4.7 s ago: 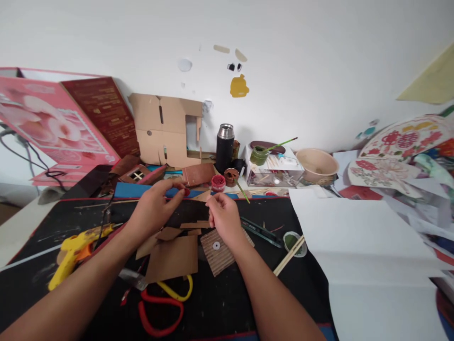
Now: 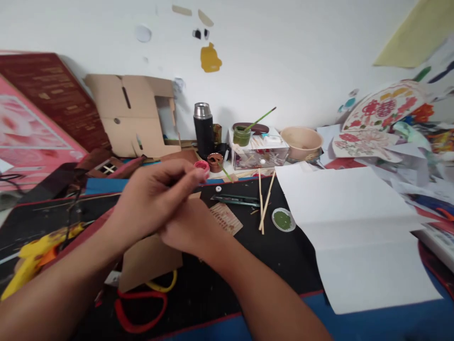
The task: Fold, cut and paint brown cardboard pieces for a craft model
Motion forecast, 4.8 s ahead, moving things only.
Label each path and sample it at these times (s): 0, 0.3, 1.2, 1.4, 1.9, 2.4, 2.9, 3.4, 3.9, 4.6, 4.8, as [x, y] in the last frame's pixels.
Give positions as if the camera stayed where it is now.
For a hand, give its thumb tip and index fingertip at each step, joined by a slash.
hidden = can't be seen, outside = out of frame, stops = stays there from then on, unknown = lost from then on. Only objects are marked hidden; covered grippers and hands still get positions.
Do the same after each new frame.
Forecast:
small round red craft piece: hidden [179, 222] hidden hidden [159, 195] [161, 194] [182, 174] [170, 178] [171, 179] [159, 189] [160, 190]
left hand: [204, 173]/[196, 192] [159, 192]/[161, 195] [180, 220]/[188, 220] [181, 216]/[188, 216] [163, 192]/[166, 202] [165, 192]/[167, 200] [155, 186]/[164, 186] [189, 196]/[193, 194] [187, 187]/[183, 189] [166, 192]/[172, 188] [165, 191]/[169, 188]

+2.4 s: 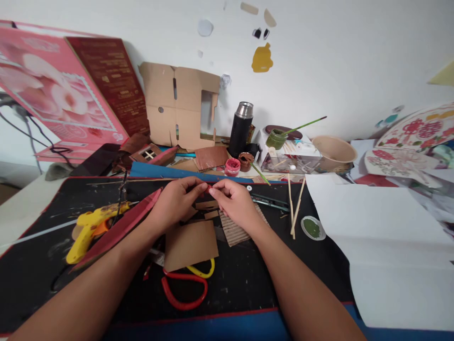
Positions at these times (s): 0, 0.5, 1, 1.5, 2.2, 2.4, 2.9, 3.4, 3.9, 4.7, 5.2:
flat brown cardboard rectangle: [191, 244] [191, 244] [191, 244] [191, 244] [191, 244] [191, 244] [191, 244] [191, 244] [191, 244] [180, 245] [191, 181]
small round red craft piece: [209, 187] [237, 172] [229, 174] [228, 175] [213, 182] [212, 184] [211, 182] [209, 183] [187, 169] [168, 164] [143, 151]
left hand: [210, 185]/[208, 193] [202, 178]/[205, 179] [224, 192]/[226, 190] [224, 183]/[218, 183] [217, 186]/[214, 182] [217, 185]/[212, 181] [215, 184]/[211, 180] [216, 184]/[213, 182] [196, 169]/[196, 169] [180, 162]/[184, 163] [155, 149]/[161, 148]
right hand: [210, 189]/[212, 193] [234, 168]/[237, 177] [231, 171]/[233, 179] [227, 172]/[229, 180] [213, 182]/[217, 190] [213, 185]/[216, 192] [213, 184]/[217, 188] [211, 186]/[214, 192] [198, 207]/[200, 207] [188, 270]/[194, 220] [197, 200]/[208, 171]

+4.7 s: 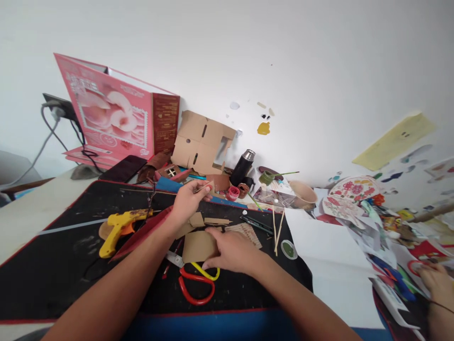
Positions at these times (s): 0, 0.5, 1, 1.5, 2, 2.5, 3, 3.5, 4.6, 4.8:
flat brown cardboard rectangle: [199, 247] [211, 199] [210, 194] stops
scissors with red and yellow handles: [194, 276] [194, 276] [194, 276] [194, 276] [196, 274] [207, 264] stops
thin red paintbrush: [170, 264] [170, 264] [170, 264] [170, 264] [189, 252] [207, 241] [213, 236] [232, 221] [250, 208] [251, 210]
small round red craft piece: [210, 186] [199, 176] [210, 183] [213, 185] [214, 188] [212, 187] [211, 186] [229, 204] stops
left hand: [215, 185]/[209, 185] [201, 174]/[197, 173] [213, 182]/[208, 180] [216, 187]/[212, 184] [217, 189]/[214, 185] [217, 188]/[213, 185] [216, 186]/[211, 184] [229, 204]/[232, 201] [232, 204]/[226, 203] [234, 207]/[226, 204]
right hand: [201, 271]/[204, 232] [209, 215]/[218, 193] [210, 237]/[210, 234] [188, 242]/[185, 241] [196, 240]/[193, 242] [214, 236]/[216, 233] [222, 231]/[223, 229] [228, 218]/[230, 220] [234, 200]/[230, 206] [231, 203]/[229, 208]

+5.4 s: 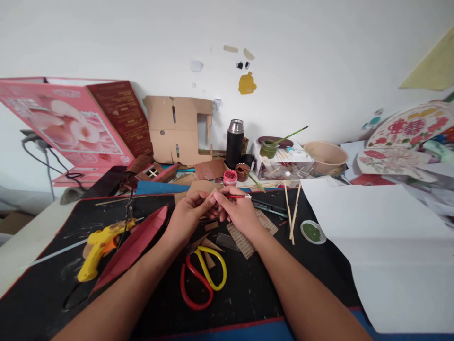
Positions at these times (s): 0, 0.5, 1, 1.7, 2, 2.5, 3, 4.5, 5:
thin red paintbrush: [236, 196] [236, 196] [233, 198] [230, 196] [229, 198] [232, 198] [226, 197] stops
left hand: [220, 197]/[217, 203] [219, 197]/[218, 201] [216, 196]/[212, 198] [213, 195]/[211, 198] [212, 193]/[209, 196] [214, 194]/[210, 197] stops

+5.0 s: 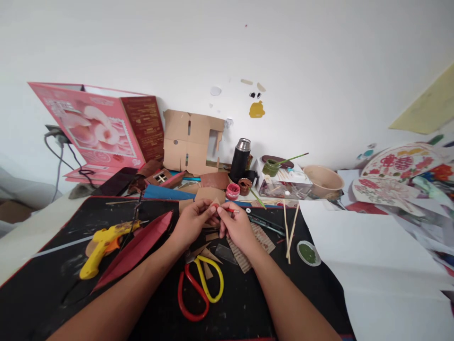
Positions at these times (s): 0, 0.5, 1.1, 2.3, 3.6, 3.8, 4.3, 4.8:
left hand: [221, 206]/[217, 210] [220, 206]/[217, 209] [220, 206]/[214, 210] [219, 206]/[216, 207] [221, 207]/[217, 208] [220, 207]/[216, 207] [220, 207]/[216, 207] [215, 202]/[210, 204]

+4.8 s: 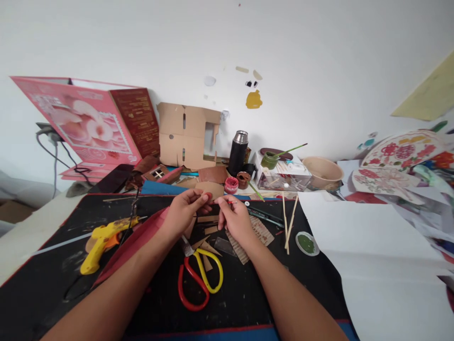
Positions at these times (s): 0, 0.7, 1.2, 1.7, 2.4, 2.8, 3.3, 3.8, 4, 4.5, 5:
thin red paintbrush: [225, 206] [226, 209] [236, 206] [236, 201] [233, 204] stops
right hand: [218, 196]/[216, 204] [214, 202]/[210, 213] [224, 193]/[217, 204] [232, 190]/[221, 201] [228, 193]/[218, 203] stops

